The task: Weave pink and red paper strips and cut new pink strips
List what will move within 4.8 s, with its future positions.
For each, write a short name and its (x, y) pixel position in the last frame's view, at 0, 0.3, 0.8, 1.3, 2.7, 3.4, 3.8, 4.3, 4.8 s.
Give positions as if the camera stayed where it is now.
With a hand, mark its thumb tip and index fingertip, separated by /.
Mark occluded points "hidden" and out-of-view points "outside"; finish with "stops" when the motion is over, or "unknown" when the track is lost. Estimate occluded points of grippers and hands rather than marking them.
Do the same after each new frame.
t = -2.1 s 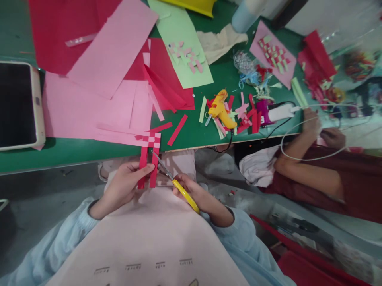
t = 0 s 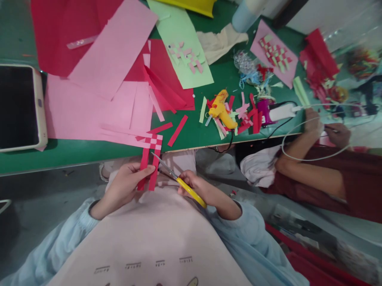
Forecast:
yellow-handled scissors: (180, 181) (180, 180) (180, 180) (179, 180) (176, 159) (213, 126) (215, 121) (196, 162) (188, 158)
woven pink and red paper strip piece: (153, 143) (153, 144) (154, 145) (155, 145) (155, 142) (155, 143) (153, 141) (154, 140) (161, 142)
red paper strip offcut: hidden hidden hidden hidden (158, 182) (186, 145) (179, 123) stops
left hand: (158, 166)/(156, 171) (159, 167)/(156, 173) (158, 168)/(156, 176) (159, 169)/(156, 177) (167, 172)/(162, 180) (158, 164)/(159, 171) (155, 162)/(156, 167) (152, 160)/(156, 166) (172, 168)/(172, 177)
right hand: (175, 188)/(180, 182) (174, 192)/(179, 183) (174, 190)/(178, 181) (174, 191)/(178, 182) (163, 168)/(176, 156) (193, 132)/(209, 127) (200, 121)/(211, 124) (191, 167)/(195, 160) (177, 162)/(186, 155)

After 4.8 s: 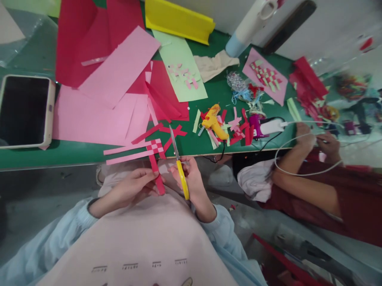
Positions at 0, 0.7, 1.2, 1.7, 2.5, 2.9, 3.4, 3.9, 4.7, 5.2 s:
yellow-handled scissors: (180, 164) (179, 157) (173, 150) (163, 139) (165, 138) (168, 138) (174, 136) (175, 138) (177, 139) (186, 152)
woven pink and red paper strip piece: (154, 148) (155, 156) (151, 171) (148, 166) (141, 157) (140, 159) (142, 158) (134, 145) (137, 145) (126, 143)
left hand: (163, 173)/(162, 182) (152, 162)/(154, 168) (146, 174)/(144, 178) unknown
right hand: (169, 168)/(179, 162) (168, 164)/(181, 155) (161, 158)/(173, 148) (151, 155)/(161, 139) (145, 145)/(164, 137) (146, 144)/(166, 137) (155, 140)/(171, 135) (160, 141)/(172, 140) (164, 142)/(174, 143) (178, 153)/(183, 156)

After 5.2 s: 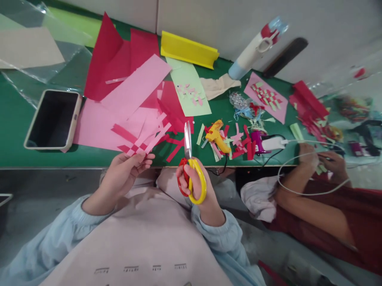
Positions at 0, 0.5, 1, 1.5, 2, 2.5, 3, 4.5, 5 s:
yellow-handled scissors: (190, 162) (183, 200) (178, 196) (177, 193) stops
woven pink and red paper strip piece: (137, 150) (140, 170) (137, 174) stops
left hand: (148, 152)/(146, 160) (152, 175)/(150, 178) (149, 180)/(143, 185) (147, 177)/(135, 186) stops
right hand: (183, 163)/(187, 166) (178, 206)/(177, 199) (173, 205)/(174, 196) (172, 201)/(174, 193) (172, 199)/(173, 192) (171, 196)/(173, 191) (171, 196)/(173, 192) (173, 195)/(174, 191) (173, 199)/(175, 193)

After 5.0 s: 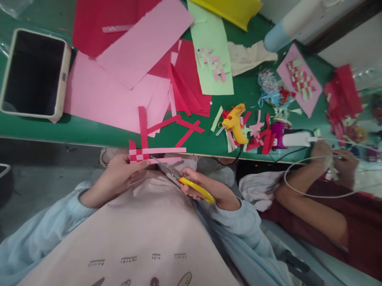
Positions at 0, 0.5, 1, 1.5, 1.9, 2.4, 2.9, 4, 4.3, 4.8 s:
yellow-handled scissors: (182, 180) (181, 179) (180, 179) (181, 179) (183, 174) (186, 158) (200, 145) (207, 147) (201, 149) (203, 150)
woven pink and red paper strip piece: (140, 155) (140, 155) (140, 155) (141, 155) (141, 146) (143, 126) (140, 122) (144, 133) (144, 132) (146, 127)
left hand: (152, 161)/(137, 170) (153, 162)/(139, 171) (153, 162)/(138, 172) (155, 161)/(139, 170) (156, 152)/(137, 164) (158, 133)/(144, 143) (158, 125)/(151, 134) (135, 149)/(127, 150) (138, 149)/(149, 141) (137, 134)/(141, 132)
right hand: (178, 186)/(179, 179) (176, 189)/(179, 179) (177, 174)/(178, 178) (178, 175)/(179, 177) (179, 168)/(179, 171) (181, 153)/(183, 162) (196, 141)/(197, 147) (197, 154)/(205, 144) (198, 149)/(200, 146) (197, 156)/(201, 148)

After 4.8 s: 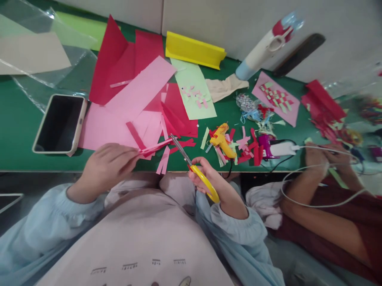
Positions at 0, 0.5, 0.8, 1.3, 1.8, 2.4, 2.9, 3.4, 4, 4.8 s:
yellow-handled scissors: (193, 168) (211, 166) (199, 166) (187, 164) (185, 156) (181, 148) (177, 144) stops
woven pink and red paper strip piece: (143, 153) (137, 139) (138, 144) (138, 143) (138, 144) (137, 143) (138, 140) (138, 140) (138, 139) (140, 144)
left hand: (135, 160)/(139, 157) (132, 131)/(130, 134) (134, 136)/(134, 139) (133, 139)/(132, 136) (125, 134)/(125, 133) (122, 136)/(128, 137) (124, 136)/(130, 138) (121, 135)/(127, 136) (132, 135)/(130, 129) (145, 147)/(139, 154)
right hand: (187, 174)/(192, 166) (203, 167)/(206, 162) (192, 172)/(196, 164) (178, 167)/(186, 162) (173, 158)/(183, 155) (170, 148)/(175, 146) (165, 144)/(172, 140) (161, 143)/(170, 140) stops

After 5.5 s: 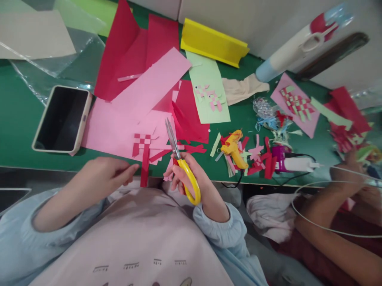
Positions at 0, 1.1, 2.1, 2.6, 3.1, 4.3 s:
yellow-handled scissors: (180, 162) (177, 171) (144, 160) (147, 163) (179, 205) (162, 197)
woven pink and red paper strip piece: (143, 141) (138, 150) (133, 155) (135, 156) (137, 162) (135, 161)
left hand: (139, 167)/(124, 183) (144, 190)/(143, 194) (144, 198)/(142, 199) (142, 180)/(143, 185) (137, 186)/(136, 190) (133, 185)/(133, 191)
right hand: (170, 164)/(173, 158) (165, 174)/(169, 169) (133, 171)/(143, 155) (135, 173)/(147, 159) (172, 224)/(173, 200) (155, 203)/(161, 200)

